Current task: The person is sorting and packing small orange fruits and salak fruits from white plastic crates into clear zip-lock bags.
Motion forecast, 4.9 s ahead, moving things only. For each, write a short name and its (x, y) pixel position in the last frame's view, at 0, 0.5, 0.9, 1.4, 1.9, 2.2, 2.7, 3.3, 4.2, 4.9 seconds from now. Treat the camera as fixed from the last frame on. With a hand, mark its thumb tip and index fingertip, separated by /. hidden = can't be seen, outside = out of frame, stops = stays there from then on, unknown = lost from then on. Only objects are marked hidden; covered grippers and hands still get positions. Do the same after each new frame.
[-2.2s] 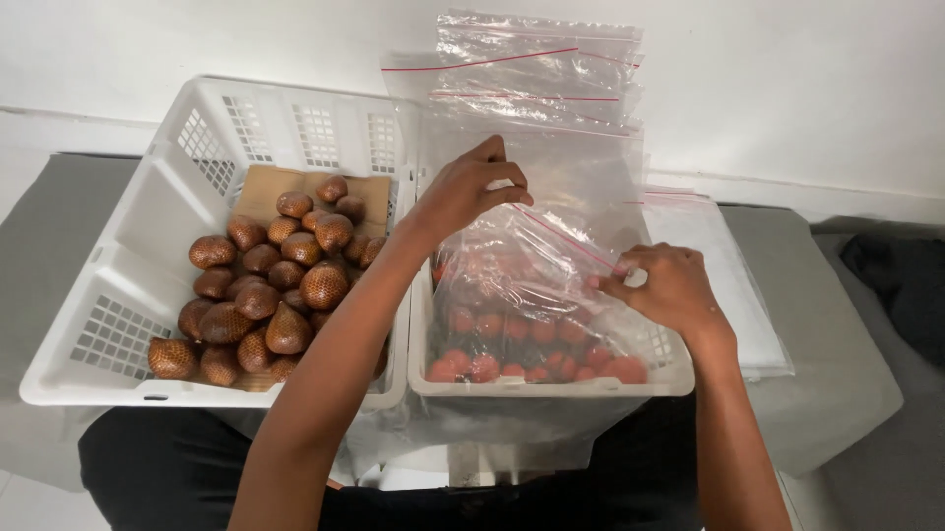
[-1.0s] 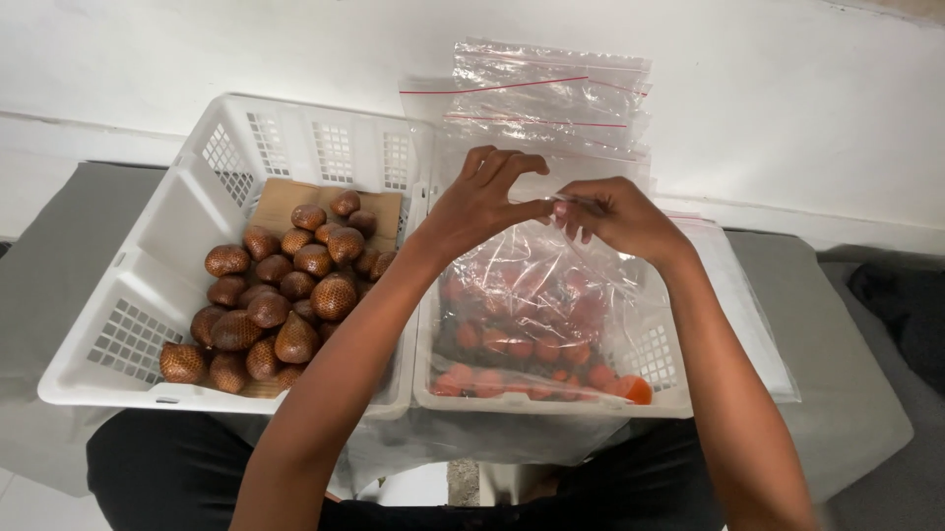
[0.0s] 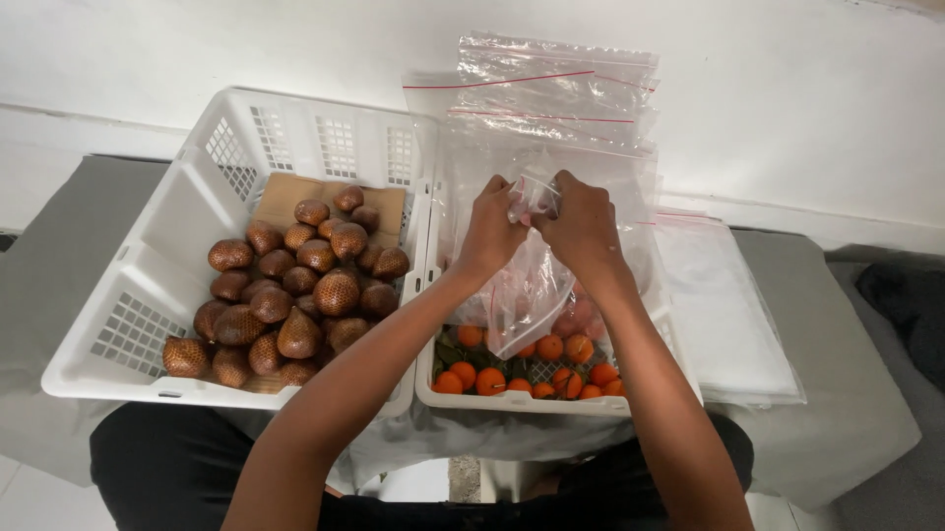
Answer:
clear zip-lock bag: (529, 273) (541, 275) (535, 275) (535, 284) (534, 284) (530, 290) (510, 302) (541, 252) (528, 255) (530, 255)
left hand: (527, 215)/(527, 204) (524, 228)/(546, 201) (516, 219)/(528, 213) (525, 241)/(532, 215) (523, 235)/(536, 215) (520, 241)/(540, 219) (517, 219)/(541, 196) (481, 186)/(511, 176) (477, 208)/(494, 185) (472, 216)/(479, 201)
right hand: (535, 218)/(549, 202) (545, 220)/(557, 201) (572, 238)/(574, 206) (554, 228)/(559, 234) (555, 231)/(559, 218) (554, 240)/(566, 211) (547, 243)/(540, 179) (612, 214)/(609, 197) (572, 239)/(587, 222) (571, 243)/(591, 225)

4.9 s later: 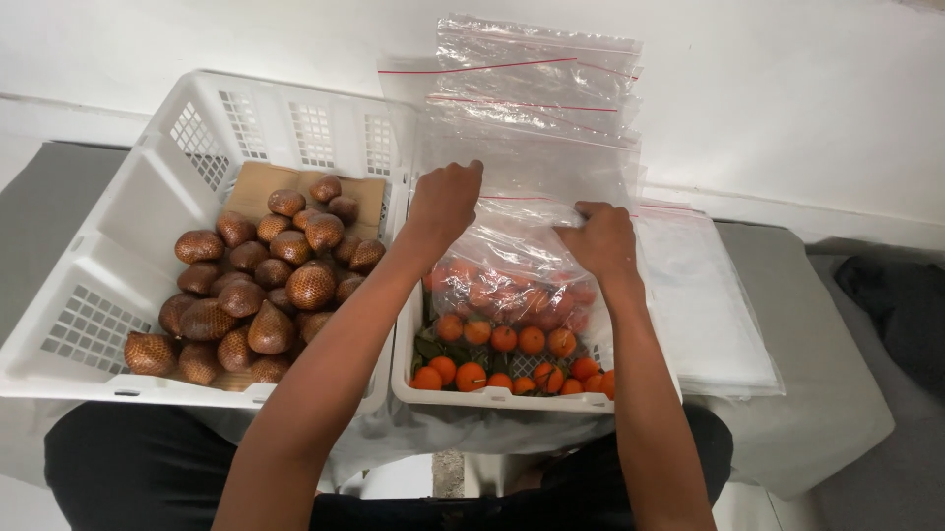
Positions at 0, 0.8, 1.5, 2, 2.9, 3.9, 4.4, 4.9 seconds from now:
clear zip-lock bag: (517, 243) (513, 262) (515, 269) (516, 250) (515, 267) (503, 279) (501, 285) (504, 295)
small orange fruit: (442, 369) (442, 369) (442, 369) (442, 369) (440, 350) (472, 254) (467, 259) (479, 275)
left hand: (458, 204)/(465, 188) (501, 227)/(465, 245) (494, 236)/(459, 249) (486, 234)/(460, 243) (485, 238)/(461, 247) (483, 231)/(467, 212) (484, 226)/(474, 216) (472, 291)/(484, 235)
right hand: (559, 231)/(579, 213) (535, 247)/(538, 249) (532, 224)/(548, 226) (459, 311)/(475, 317) (457, 371)/(431, 350) (483, 269)/(473, 239) (475, 270)/(469, 249) (478, 272)/(484, 271)

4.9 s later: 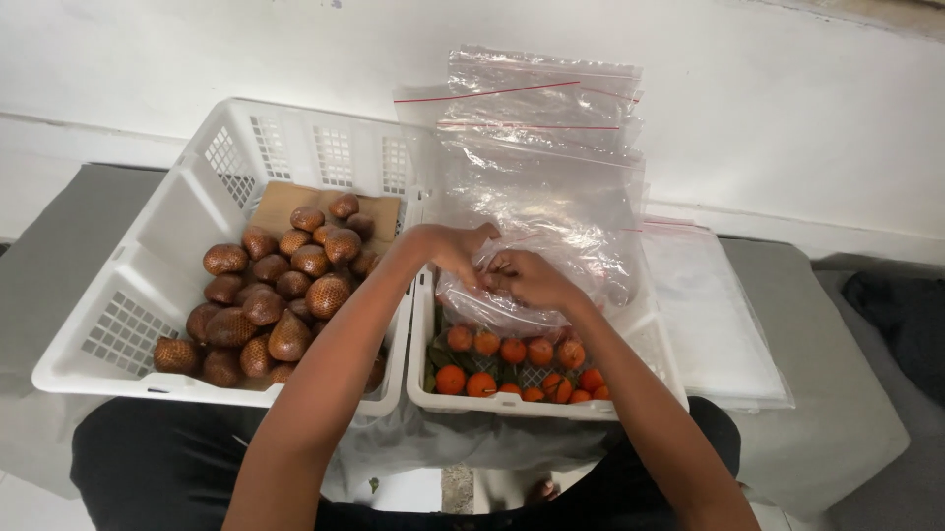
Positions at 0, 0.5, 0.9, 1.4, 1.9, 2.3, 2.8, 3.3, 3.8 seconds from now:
clear zip-lock bag: (509, 298) (499, 302) (516, 284) (532, 271) (510, 295) (511, 297) (509, 295) (522, 274) (532, 268)
small orange fruit: (486, 280) (473, 284) (462, 287) hidden hidden hidden hidden hidden hidden
small orange fruit: (450, 379) (450, 379) (444, 370) (450, 336) (489, 254) (493, 268) (490, 258) (459, 256) (459, 256)
left hand: (479, 293)/(491, 242) (480, 298)/(478, 240) (474, 306)/(479, 237) (476, 294)/(480, 242) (485, 286)/(475, 256) (495, 270)/(480, 247) (495, 279)/(490, 250) (490, 270)/(485, 235) (498, 268)/(493, 241)
right hand: (485, 276)/(490, 277) (478, 264)/(483, 269) (455, 390)/(436, 375) (462, 334)/(437, 325) (497, 278)/(491, 238) (512, 276)/(493, 250) (501, 278)/(498, 250) (505, 363)/(492, 366) (432, 301)/(398, 291)

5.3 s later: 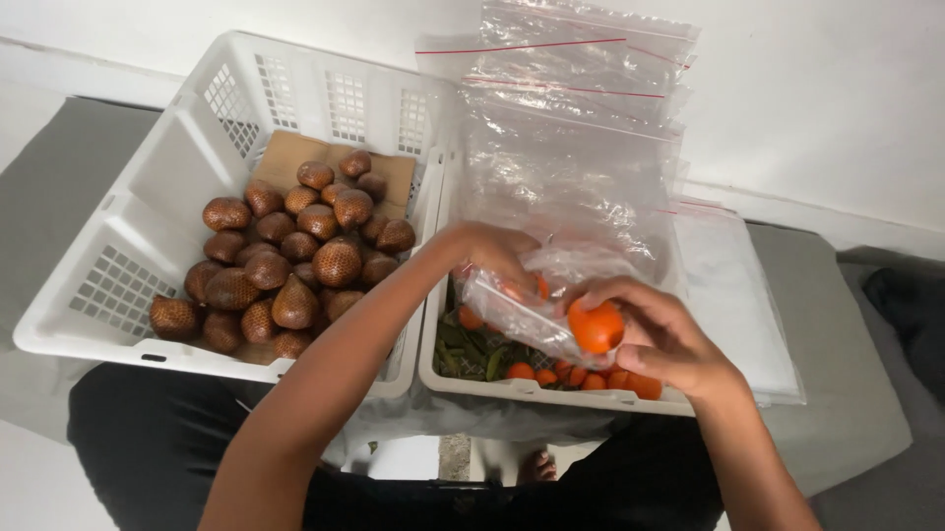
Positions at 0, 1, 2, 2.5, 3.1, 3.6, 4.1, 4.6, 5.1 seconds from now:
clear zip-lock bag: (539, 302) (545, 337) (548, 337) (531, 342) (540, 335) stops
small orange fruit: (595, 324) (550, 335) stops
small orange fruit: (620, 379) hidden (635, 372) (570, 337) stops
small orange fruit: (645, 385) (645, 385) (645, 385) (645, 385) (645, 385) (645, 385) (645, 385) (638, 378) (638, 343)
left hand: (534, 286)/(539, 254) (521, 343)/(506, 322) (502, 337)/(506, 312) (505, 346)/(508, 317) (496, 346)/(508, 316) (498, 344)/(508, 319) (507, 344)/(512, 316) (488, 337)/(513, 295) (484, 338)/(514, 294)
right hand: (617, 350)/(580, 301) (557, 348)/(539, 325) (653, 383)/(643, 365) (561, 349)/(558, 343) (564, 355)/(565, 347) (577, 351)/(559, 319) (591, 338)/(588, 330) (616, 378)/(623, 332) (622, 356)/(653, 343)

